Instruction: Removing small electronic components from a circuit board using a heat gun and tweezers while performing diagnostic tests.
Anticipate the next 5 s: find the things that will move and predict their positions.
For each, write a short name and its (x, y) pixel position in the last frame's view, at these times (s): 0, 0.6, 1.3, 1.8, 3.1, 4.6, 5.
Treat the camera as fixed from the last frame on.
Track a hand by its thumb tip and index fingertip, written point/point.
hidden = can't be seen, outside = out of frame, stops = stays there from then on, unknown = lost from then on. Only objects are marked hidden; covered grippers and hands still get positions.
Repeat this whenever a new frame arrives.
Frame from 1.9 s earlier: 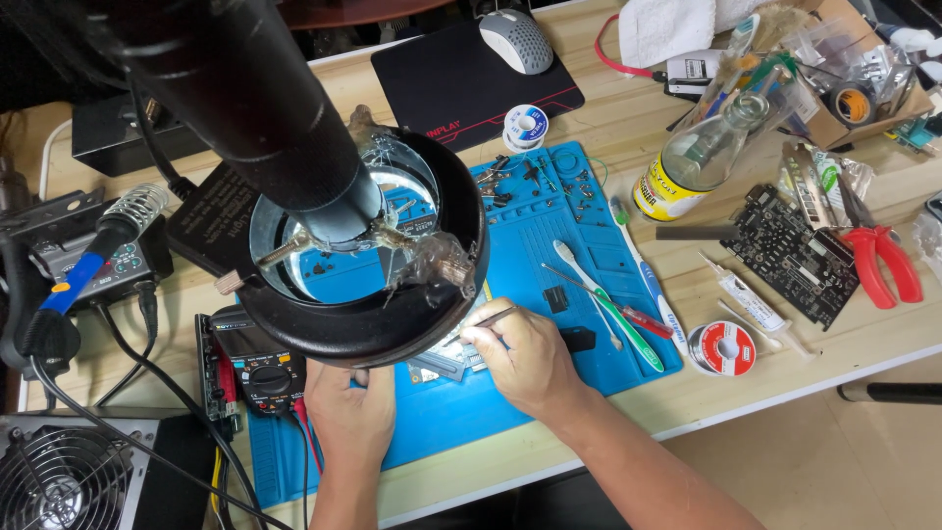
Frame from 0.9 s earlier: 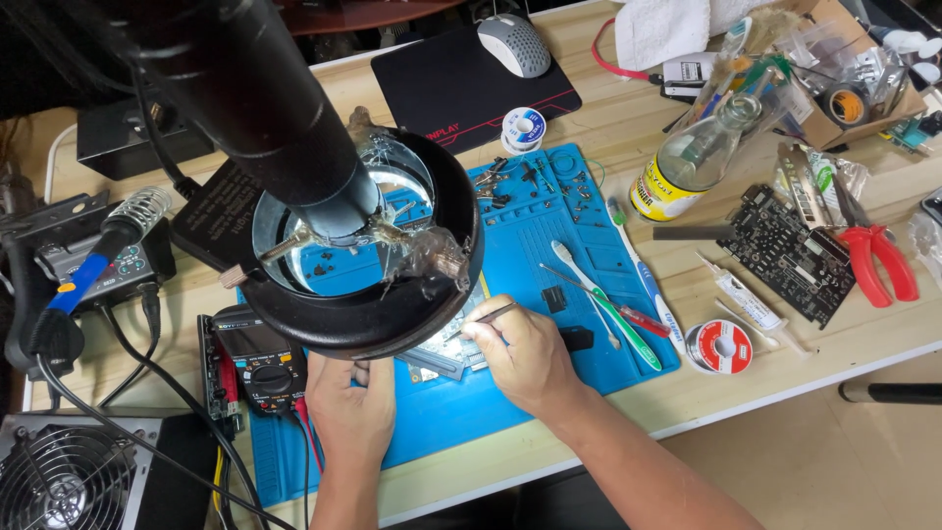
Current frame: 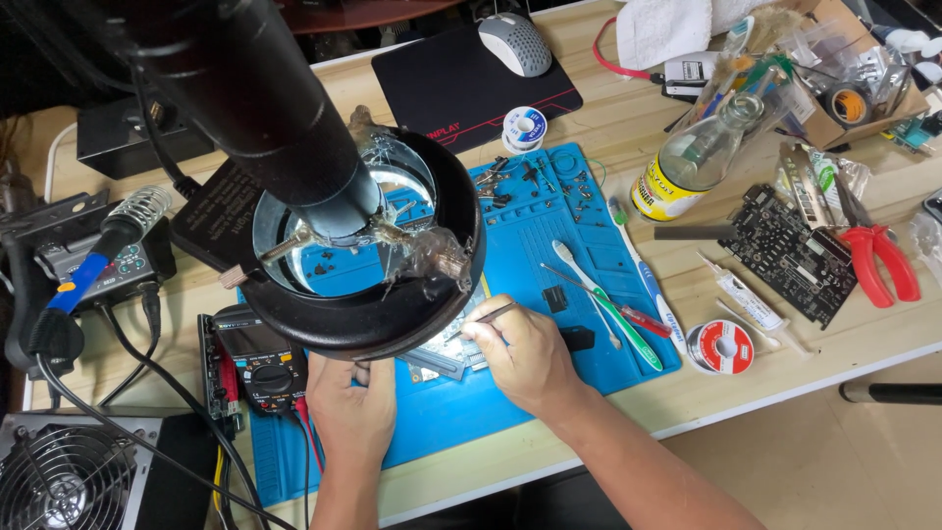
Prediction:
left hand: (376, 348)/(383, 371) (373, 350)/(371, 390) (376, 351)/(371, 391) (375, 351)/(371, 390) (374, 350)/(368, 391) (375, 346)/(387, 353) (376, 347)/(380, 375)

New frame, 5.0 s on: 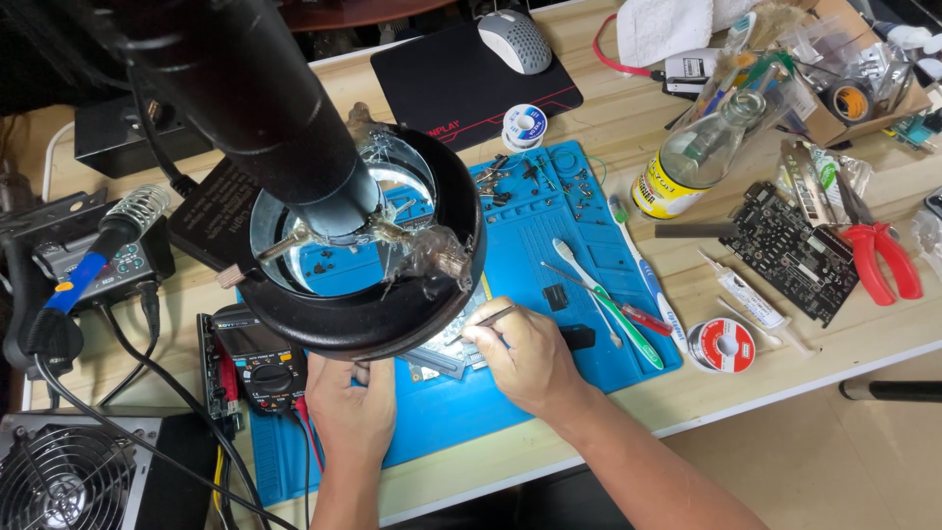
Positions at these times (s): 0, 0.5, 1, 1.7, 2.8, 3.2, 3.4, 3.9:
left hand: (376, 348)/(381, 377) (375, 349)/(373, 388) (373, 349)/(385, 361) (375, 349)/(384, 369) (374, 347)/(382, 326) (375, 346)/(382, 325) (375, 346)/(384, 330) (374, 348)/(385, 365)

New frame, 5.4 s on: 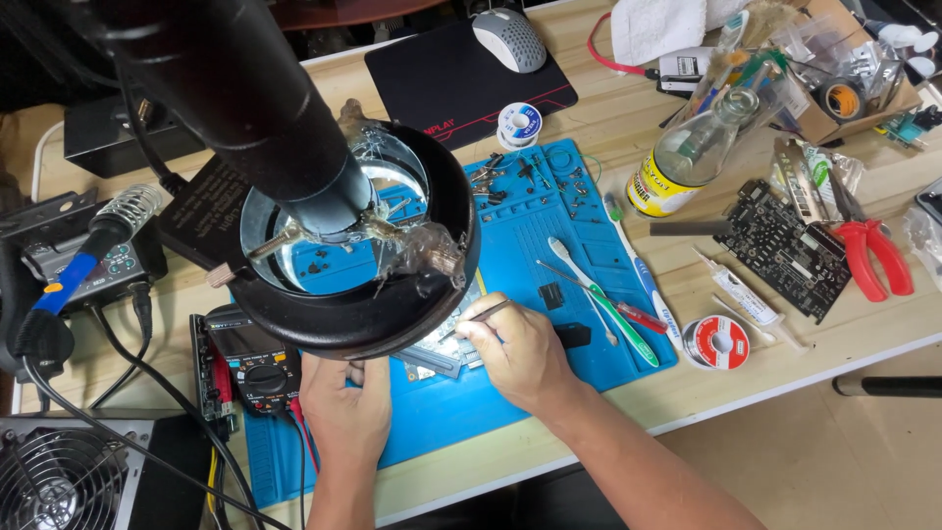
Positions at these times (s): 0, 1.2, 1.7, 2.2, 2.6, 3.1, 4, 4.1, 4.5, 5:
black tweezers: (487, 312) (492, 310) (491, 312) (490, 311) (491, 311) (492, 311) (583, 299) (582, 297) (568, 294) (568, 294)
flat black metal strip: (574, 336) (574, 336) (574, 336) (574, 336) (574, 336) (574, 336) (574, 336) (574, 336) (574, 336) (552, 344)
dark grey ridged metal bar: (431, 361) (431, 361) (431, 362) (430, 361) (431, 361) (430, 361) (406, 378) (404, 381) (390, 384) (374, 391)
left hand: (366, 350)/(380, 351) (368, 351)/(369, 388) (368, 352)/(374, 378) (367, 351)/(376, 371) (369, 351)/(366, 391) (368, 348)/(379, 365) (371, 345)/(376, 333) (371, 346)/(376, 333) (371, 348)/(376, 335) (377, 351)/(382, 340)
right hand: (467, 324)/(470, 324) (472, 323)/(473, 322) (471, 324)/(475, 323) (471, 324)/(474, 322) (471, 323)/(475, 323) (473, 323)/(475, 322) (592, 308)/(594, 290) (597, 301)/(597, 281) (569, 317)/(565, 304) (573, 360)/(566, 336)

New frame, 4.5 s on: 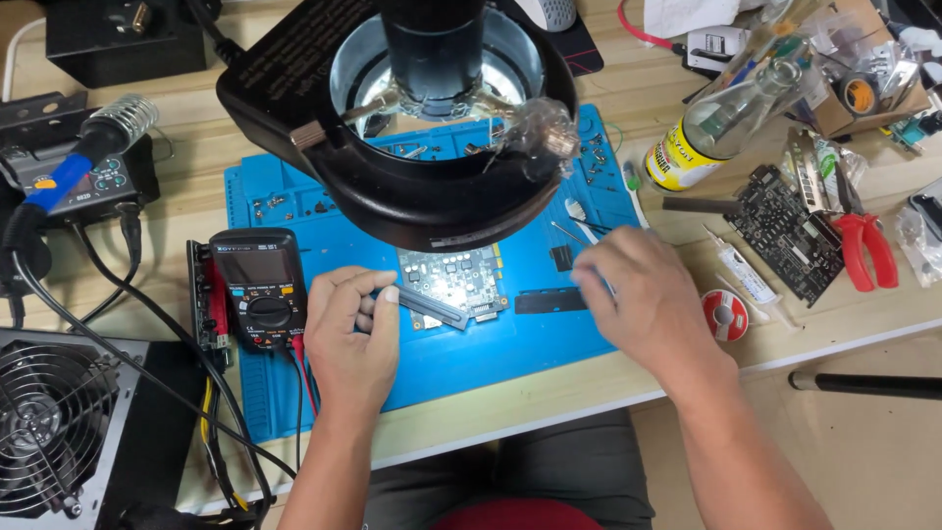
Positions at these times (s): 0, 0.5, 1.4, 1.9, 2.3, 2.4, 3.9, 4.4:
flat black metal strip: (551, 302) (561, 304) (483, 289) (512, 350) (493, 297) (491, 288) (465, 276) (460, 271)
dark grey ridged metal bar: (430, 308) (418, 310) (410, 307) (409, 318) stops
left hand: (386, 288)/(392, 275) (393, 291)/(399, 279) (394, 293)/(402, 280) (507, 374)/(500, 352) (502, 332)/(493, 331) (498, 317)/(490, 319) (440, 259)/(421, 238) (418, 252)/(409, 235)
right hand: (584, 276)/(581, 264) (583, 319)/(578, 295) (512, 293)/(508, 283) (527, 334)/(534, 290) (509, 326)/(509, 317) (506, 312)/(505, 309) (482, 261)/(469, 259) (499, 248)/(491, 242)

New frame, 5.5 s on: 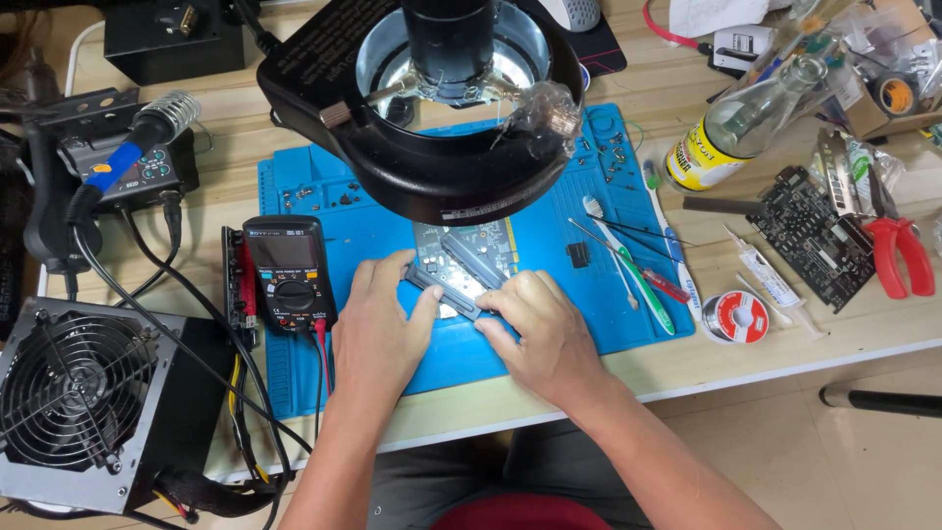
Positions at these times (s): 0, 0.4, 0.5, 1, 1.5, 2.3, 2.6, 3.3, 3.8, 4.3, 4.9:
small black finned heatsink: (578, 255) (578, 255) (578, 255) (574, 248) (539, 248) (481, 248) (460, 244) (415, 231) (416, 238) (418, 245) hidden
dark grey ridged metal bar: (445, 294) (445, 296) (445, 295) (472, 303) (472, 302) (450, 302) (450, 302) (450, 302) (450, 302) (450, 302) (444, 294)
left hand: (434, 291)/(415, 260) (431, 290)/(411, 262) (431, 288)/(410, 260) (466, 309)/(473, 299) (458, 302)/(465, 292) (477, 267)/(482, 262) (451, 250)/(450, 239) (407, 250)/(400, 226) (386, 333)/(376, 291) (397, 348)/(396, 315) (447, 344)/(457, 302)
right hand: (479, 317)/(476, 303) (493, 304)/(488, 291) (516, 288)/(513, 275) (577, 260)/(567, 231) (584, 260)/(578, 245) (496, 250)/(483, 244) (468, 236)/(458, 240) (418, 228)/(422, 238) (415, 242)/(404, 238) (424, 219)/(411, 219) (518, 273)/(486, 276)

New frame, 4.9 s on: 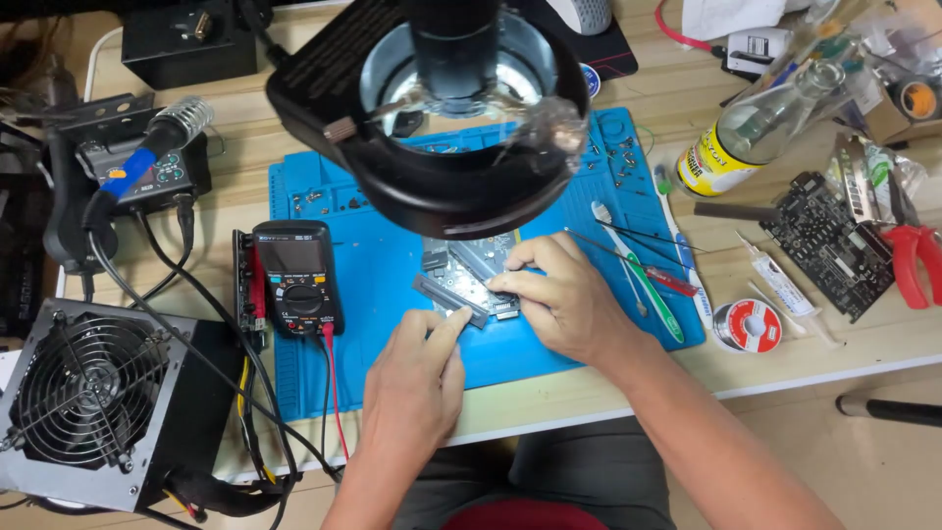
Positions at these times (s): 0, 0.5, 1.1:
left hand: (453, 351)/(463, 309) (460, 350)/(470, 311) (136, 366)/(113, 339)
right hand: (524, 281)/(492, 284) (523, 285)/(495, 289) (567, 261)/(536, 264)

